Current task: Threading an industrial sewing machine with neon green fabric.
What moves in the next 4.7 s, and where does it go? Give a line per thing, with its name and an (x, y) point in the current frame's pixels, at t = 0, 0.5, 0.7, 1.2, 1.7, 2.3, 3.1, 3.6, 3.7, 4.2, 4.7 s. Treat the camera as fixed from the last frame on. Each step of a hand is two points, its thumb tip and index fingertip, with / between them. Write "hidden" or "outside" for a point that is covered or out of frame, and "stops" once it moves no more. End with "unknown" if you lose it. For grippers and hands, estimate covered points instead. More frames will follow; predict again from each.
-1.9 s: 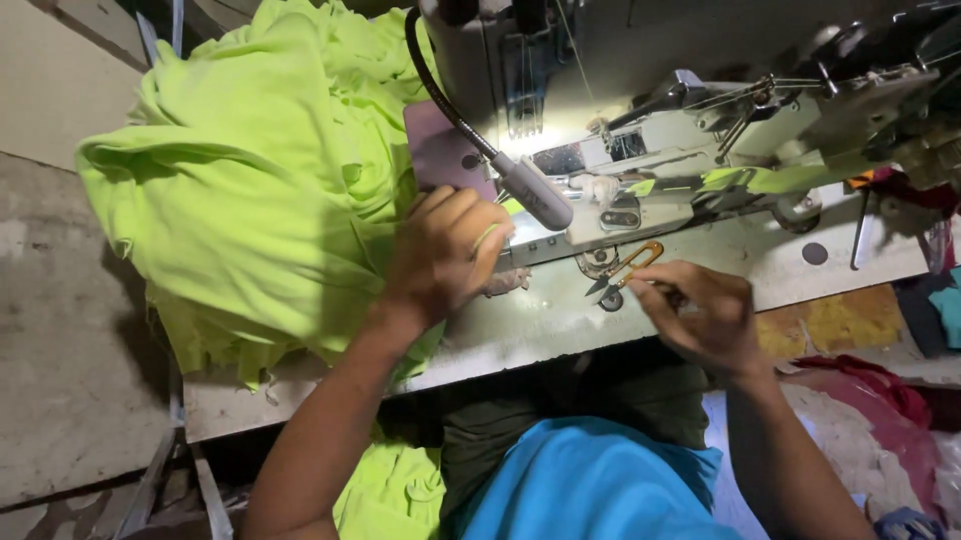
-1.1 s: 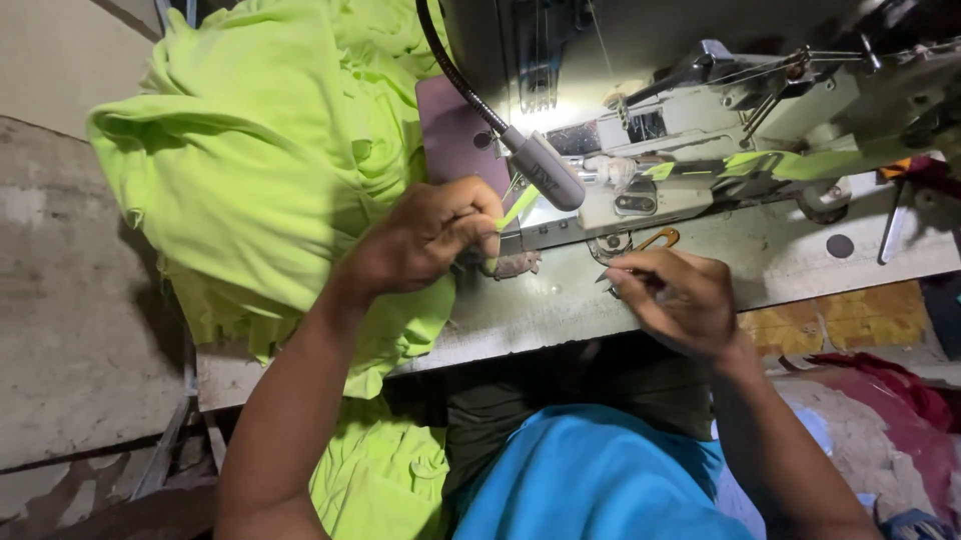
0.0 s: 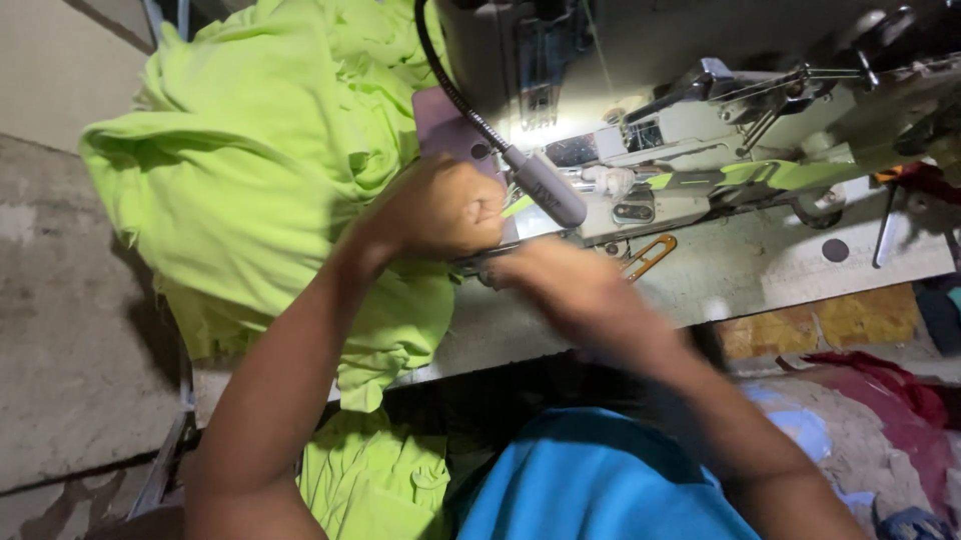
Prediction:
left hand: (492, 219)/(463, 227) (490, 214)/(460, 236) (491, 199)/(488, 216) (501, 201)/(508, 206) (496, 193)/(493, 199) (504, 195)/(510, 208) (494, 204)/(509, 210) (468, 161)/(467, 171) (468, 163)/(470, 163) (481, 129)/(486, 134) (498, 144)/(494, 137)
right hand: (530, 273)/(515, 262) (828, 165)/(833, 173) (824, 165)/(836, 156) (810, 173)/(807, 165) (822, 176)/(817, 162) (821, 177)/(821, 167) (821, 180)/(822, 167) (821, 183)/(820, 171) (820, 182)/(821, 170) (836, 187)/(830, 170) (826, 169)/(834, 168)

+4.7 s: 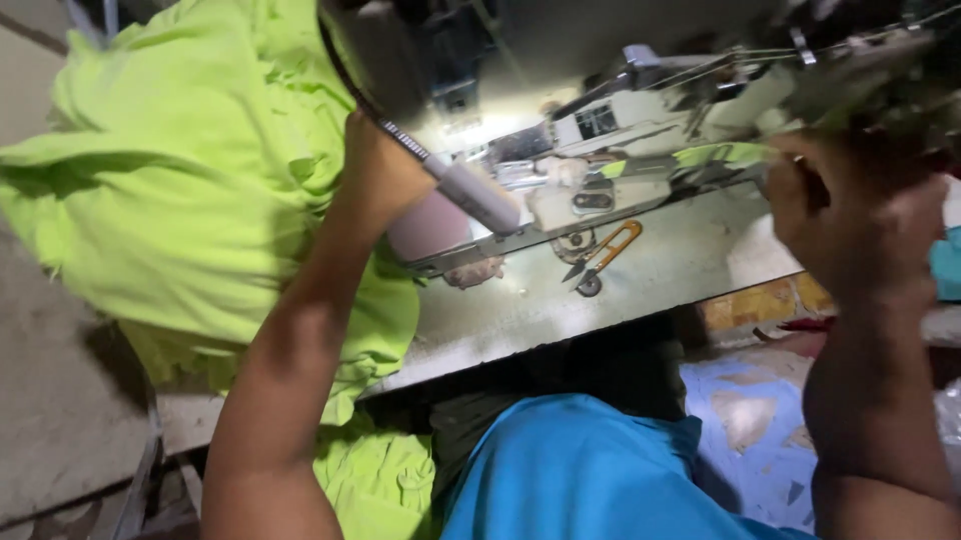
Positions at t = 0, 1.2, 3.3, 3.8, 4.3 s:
neon green shirt: (173, 218) (173, 218) (78, 328) (179, 268) (176, 276)
left hand: (450, 142)/(444, 135) (437, 140)/(421, 122) unknown
right hand: (782, 150)/(790, 149) (842, 170)/(837, 210) (290, 396)/(253, 282) (432, 351)/(459, 350) (481, 357)/(462, 327)

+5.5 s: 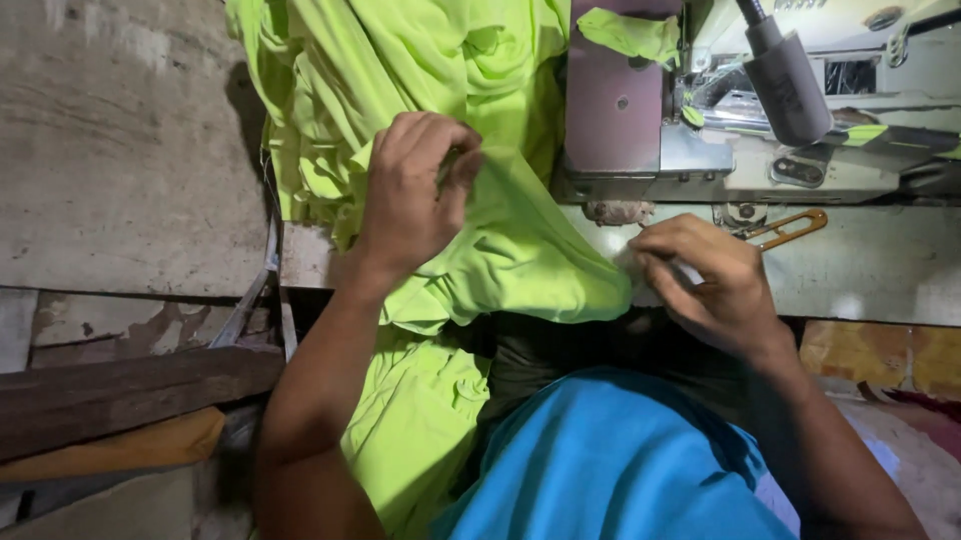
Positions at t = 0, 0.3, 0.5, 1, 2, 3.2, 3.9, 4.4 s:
neon green shirt: (488, 225) (489, 223) (489, 224) (496, 224) (493, 239) (544, 299) (444, 188) (505, 185)
left hand: (483, 157)/(476, 156) (483, 148)/(477, 154) (483, 137)/(477, 145) (497, 134)/(480, 130) (487, 195)/(522, 175) (633, 259)/(645, 236) (324, 41)/(344, 23) (542, 2)/outside
right hand: (639, 266)/(623, 259) (577, 272)/(569, 247) (584, 273)/(598, 263) (626, 236)/(620, 224) (636, 269)/(637, 260) (635, 344)/(641, 333) (496, 283)/(481, 262) (620, 323)/(608, 314)

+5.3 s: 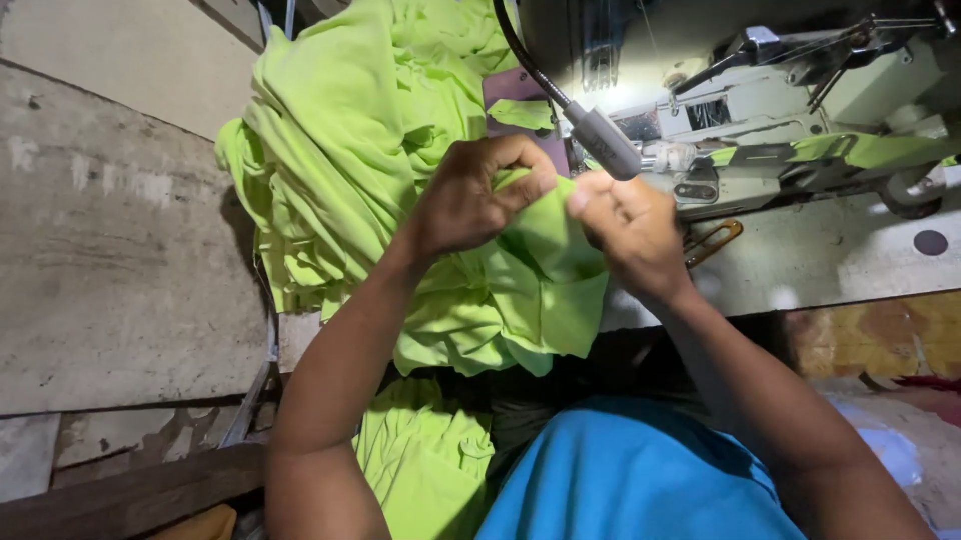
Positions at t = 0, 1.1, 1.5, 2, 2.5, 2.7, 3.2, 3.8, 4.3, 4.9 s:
neon green shirt: (518, 278) (566, 263) (566, 261) (551, 258) (544, 249) (543, 248) (530, 242) (511, 189) (516, 213) (539, 230)
left hand: (558, 180)/(558, 178) (564, 192)/(575, 158) (548, 188)/(575, 167) (542, 161)/(557, 169) (542, 138)/(553, 150) (546, 126)/(558, 136) (527, 184)/(520, 176) (497, 270)/(493, 242) (545, 330)/(543, 307) (512, 227)/(507, 224)
right hand: (573, 202)/(569, 199) (633, 227)/(620, 228) (639, 225)/(628, 228) (635, 218)/(624, 222) (613, 237)/(607, 231) (616, 233)/(609, 227) (610, 226)/(604, 227) (513, 244)/(512, 247) (573, 327)/(558, 326) (643, 350)/(642, 340)

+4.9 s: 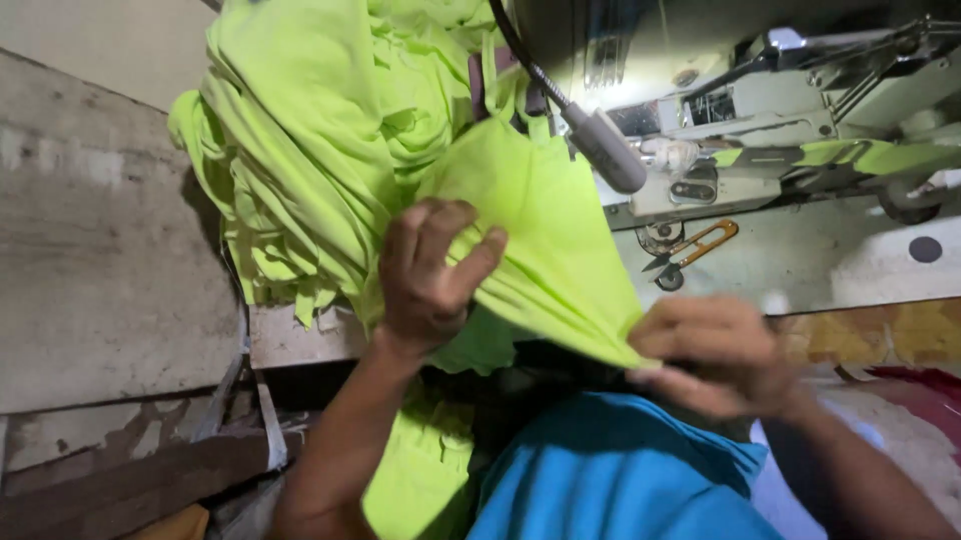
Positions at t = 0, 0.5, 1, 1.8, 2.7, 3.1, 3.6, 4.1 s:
neon green shirt: (526, 240) (492, 232) (465, 225) (510, 241) (453, 236) (475, 240) (507, 223) (466, 216)
left hand: (496, 232)/(491, 229) (480, 169)/(485, 169) (486, 153)/(486, 141) (487, 239)/(532, 213) (439, 154)/(441, 157) (514, 268)/(520, 264) (537, 234)/(548, 199) (446, 202)/(454, 192)
right hand: (634, 379)/(632, 364) (592, 281)/(588, 275) (585, 226)/(580, 216) (622, 343)/(617, 326) (587, 213)/(578, 201) (563, 283)/(559, 274) (598, 319)/(592, 309) (590, 207)/(587, 202)

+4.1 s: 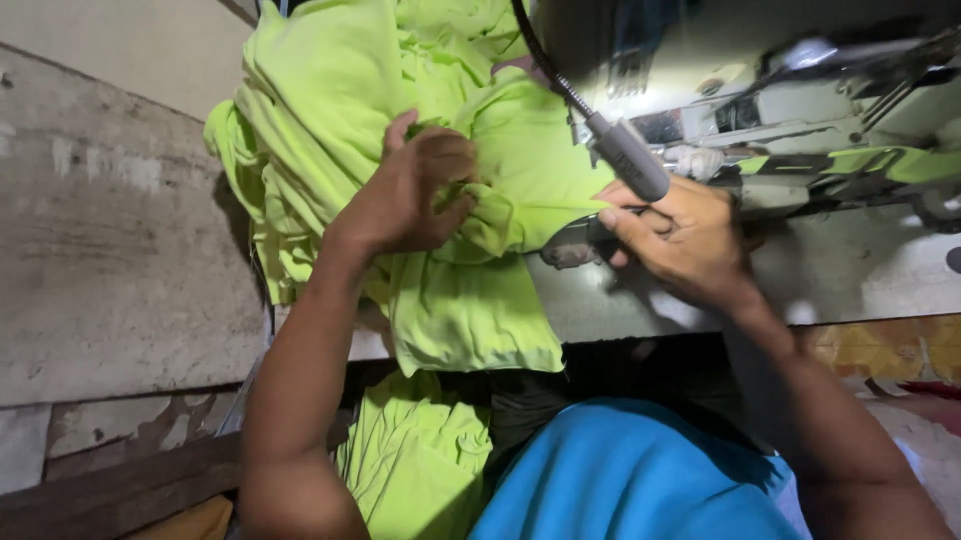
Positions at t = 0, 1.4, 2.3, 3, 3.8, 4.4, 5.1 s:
neon green shirt: (488, 218) (519, 201) (501, 188) (485, 209) (489, 182) (481, 108) (481, 108)
neon green shirt: (323, 120) (323, 120) (323, 120) (323, 120) (277, 159) (260, 178) (326, 213)
left hand: (469, 204)/(477, 194) (554, 246)/(570, 249) (553, 222)/(585, 209) (405, 120)/(387, 101) (245, 191)/(223, 126) (189, 167)/(195, 150) (257, 135)/(266, 78)
right hand: (612, 210)/(609, 204) (607, 254)/(593, 260) (629, 229)/(612, 198) (474, 346)/(438, 306) (406, 267)/(415, 252) (362, 242)/(369, 221) (475, 255)/(470, 250)

